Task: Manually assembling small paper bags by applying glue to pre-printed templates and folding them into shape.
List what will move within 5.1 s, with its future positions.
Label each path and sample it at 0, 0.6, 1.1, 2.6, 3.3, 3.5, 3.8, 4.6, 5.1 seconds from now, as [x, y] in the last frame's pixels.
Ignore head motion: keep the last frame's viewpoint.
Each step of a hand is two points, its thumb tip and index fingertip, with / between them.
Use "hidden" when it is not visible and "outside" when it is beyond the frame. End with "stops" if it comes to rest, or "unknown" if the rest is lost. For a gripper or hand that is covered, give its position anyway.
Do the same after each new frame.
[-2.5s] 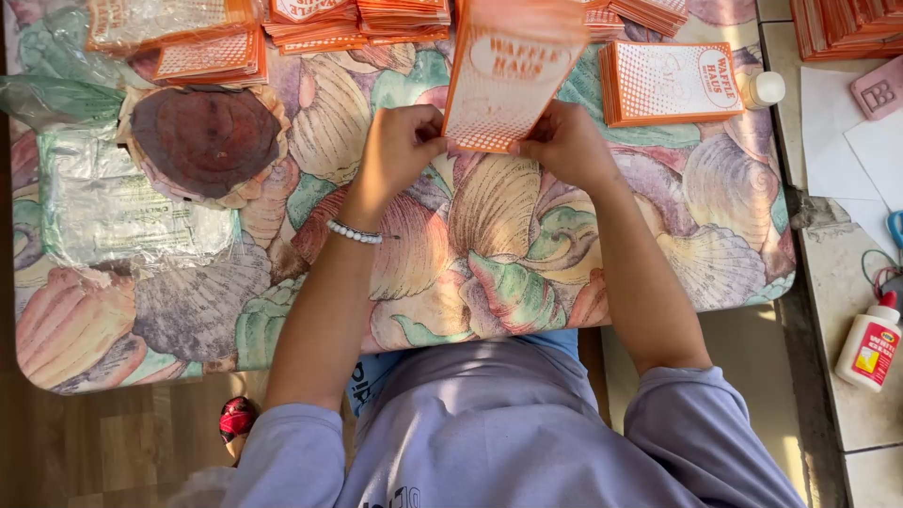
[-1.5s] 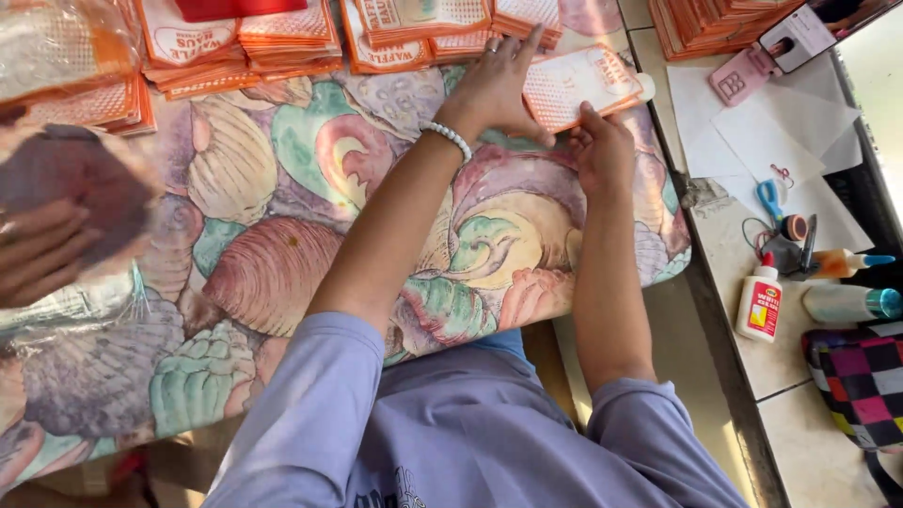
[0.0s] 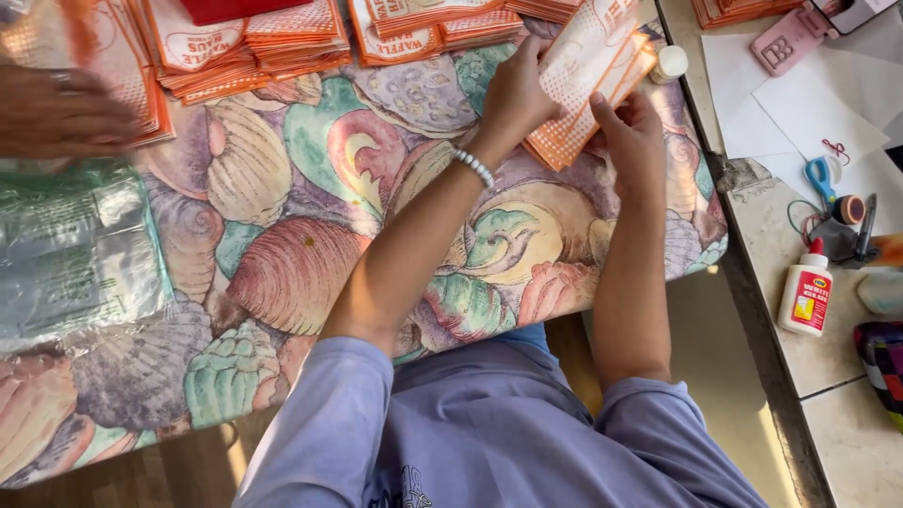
stack of folded Waffle Haus bags: [590, 78] [341, 82] [362, 77] [332, 84] [336, 97] [329, 86] [342, 93] [351, 106] [343, 97]
left hand: [569, 119]/[550, 60] [304, 129]/[288, 96] [356, 125]/[328, 97] [320, 135]/[252, 68] [308, 128]/[296, 93] [308, 110]/[281, 91] [315, 121]/[303, 96] [336, 124]/[316, 88] [345, 127]/[319, 91]
right hand: [595, 96]/[597, 94] [356, 103]/[368, 59] [390, 124]/[385, 90] [377, 128]/[364, 78] [377, 128]/[359, 75] [378, 135]/[359, 91] [397, 112]/[383, 84] [389, 122]/[376, 80] [379, 123]/[366, 68]

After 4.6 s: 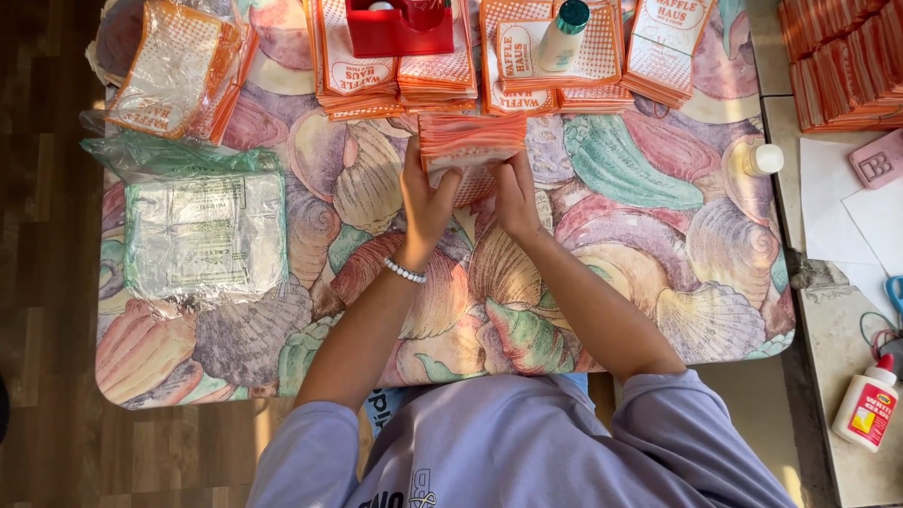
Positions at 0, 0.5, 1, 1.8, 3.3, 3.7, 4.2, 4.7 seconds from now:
stack of folded Waffle Haus bags: [471, 152] [466, 145] [473, 129] [514, 40] [517, 50] [514, 63] [523, 59] [519, 66]
white bottle with teal cap: [562, 37] [562, 37] [562, 37] [580, 15] [642, 137] [642, 137] [642, 137] [632, 145]
left hand: [460, 168]/[451, 136] [466, 171]/[452, 139] [459, 174]/[456, 155] [502, 65]/[497, 42] [522, 77]/[514, 47] [496, 49]/[502, 40] [551, 67]/[546, 30] [565, 89]/[556, 39]
right hand: [495, 168]/[494, 132] [488, 169]/[490, 123] [491, 167]/[484, 132] outside [547, 50]/[529, 32] [537, 68]/[521, 49] [569, 52]/[562, 7] [614, 145]/[647, 105]

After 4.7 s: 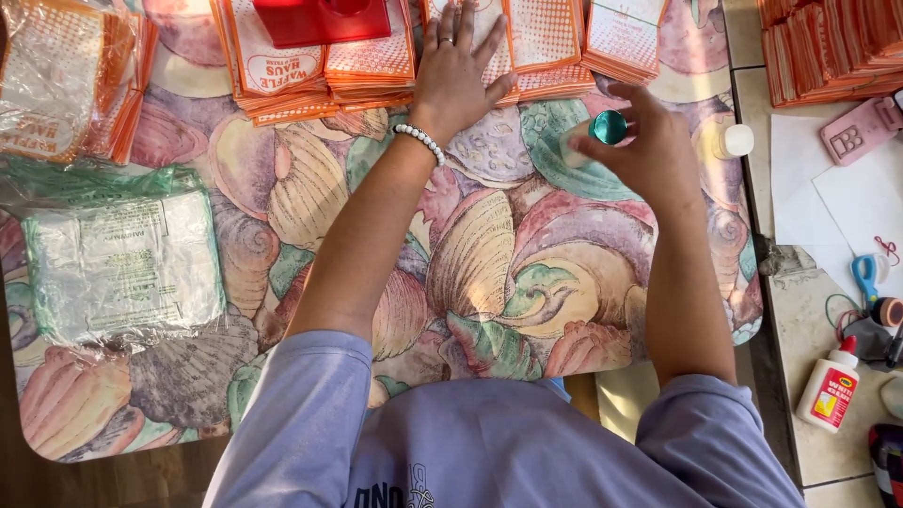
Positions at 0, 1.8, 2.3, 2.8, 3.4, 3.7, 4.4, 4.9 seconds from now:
white bottle with teal cap: [593, 137] [507, 27] stops
stack of flat Waffle Haus templates: [624, 30] hidden hidden [631, 48] [501, 231] [458, 245] [477, 265] [447, 239]
thin green rubber band: [625, 14] hidden hidden hidden hidden [495, 221] hidden hidden
left hand: [518, 75]/[505, 16] [353, 186]/[347, 132] [211, 272]/[255, 196] [13, 503]/[216, 370] [486, 221]/[479, 195] [434, 219]/[448, 203] [491, 274]/[471, 214] [454, 243]/[451, 207]

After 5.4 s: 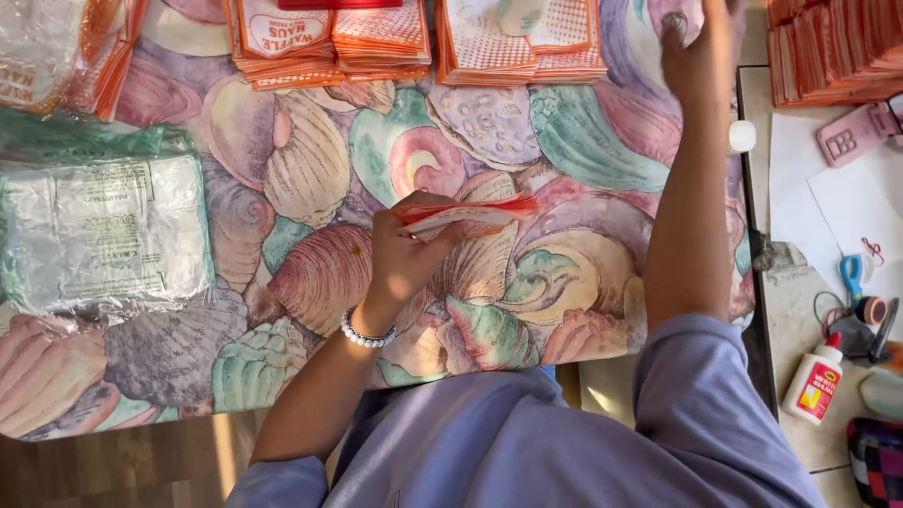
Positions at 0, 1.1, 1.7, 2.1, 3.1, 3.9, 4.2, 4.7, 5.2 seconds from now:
stack of flat Waffle Haus templates: [468, 216] [462, 181] [528, 158] [494, 206] [490, 195] [485, 188] [481, 189] stops
left hand: [462, 220]/[458, 208] [468, 217]/[459, 199] [477, 203]/[467, 206] [449, 200]/[445, 184] [442, 199]/[444, 185] [442, 198]/[441, 187] stops
right hand: [668, 29]/outside [487, 202]/[496, 155] [498, 199]/[516, 161] [547, 197]/[580, 132] [438, 199]/[416, 192] [433, 196]/[418, 193] stops

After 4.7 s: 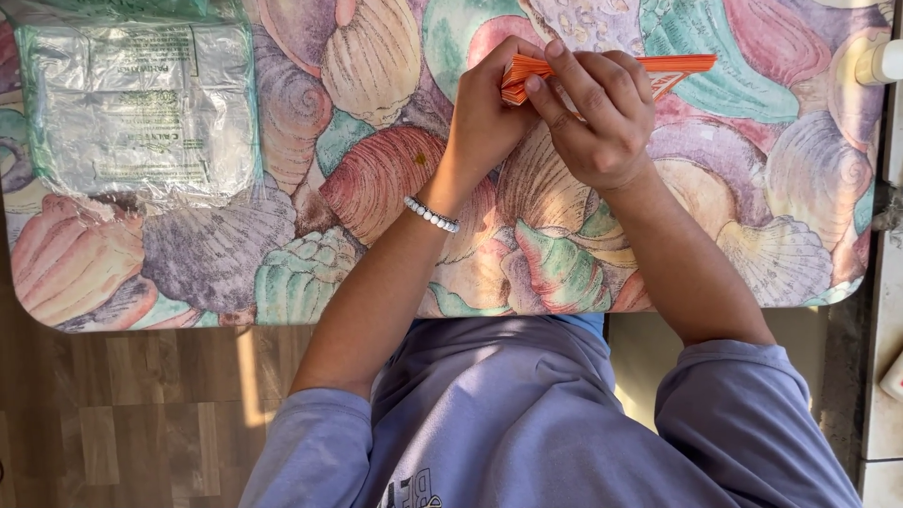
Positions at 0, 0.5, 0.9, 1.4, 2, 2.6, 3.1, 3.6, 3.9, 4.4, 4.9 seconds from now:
stack of flat Waffle Haus templates: [610, 71] [605, 74] [601, 52] [588, 55] [578, 35] [574, 26] stops
single Waffle Haus template: hidden hidden hidden hidden hidden hidden hidden hidden hidden [477, 156] [462, 178]
single Waffle Haus template: hidden hidden hidden [690, 258] [730, 262] [739, 274] [627, 265] [660, 188] [590, 162] [590, 148] [604, 153]
left hand: [543, 91]/[546, 75] [541, 87]/[543, 74] [534, 104]/[548, 14] [524, 25]/[525, 42] outside/[504, 17] [669, 91]/[646, 54] [577, 243]/[593, 220] [563, 264]/[551, 234] [535, 191]/[537, 149] [491, 187]/[451, 98] [464, 239]/[463, 174]
right hand: [538, 78]/[527, 77] [535, 81]/[524, 82] [545, 85]/[545, 95] [767, 222]/[758, 232] [784, 231]/[781, 231] [786, 252]/[783, 252] [643, 240]/[630, 238] [599, 218]/[613, 189] [554, 189]/[570, 174] [593, 169]/[596, 161] [613, 181]/[622, 172]

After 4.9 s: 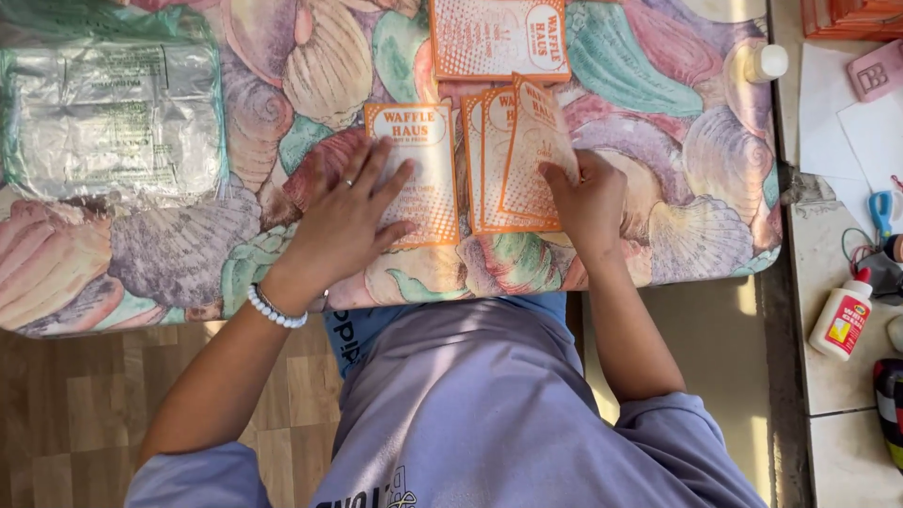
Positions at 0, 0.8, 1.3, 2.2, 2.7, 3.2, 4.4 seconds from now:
single Waffle Haus template: [412, 174] [399, 160] stops
single Waffle Haus template: hidden hidden [534, 163] [558, 150] [568, 144] stops
single Waffle Haus template: hidden hidden [560, 151] [597, 144] [632, 143] stops
single Waffle Haus template: [539, 148] [523, 148] [615, 142] [644, 147] [673, 136] [713, 142] [702, 214]
left hand: [415, 224]/[411, 167] [440, 235]/[455, 178] [458, 237]/[458, 173] [518, 237]/[538, 178] [541, 222]/[558, 179] [624, 217]/[654, 181] [719, 202]/[698, 210]
right hand: [550, 172]/[557, 164] [534, 163]/[534, 159] [609, 160]/[616, 155] [643, 156]/[655, 152] [668, 153]/[674, 152] [730, 162]/[776, 135] [706, 239]/[721, 243]

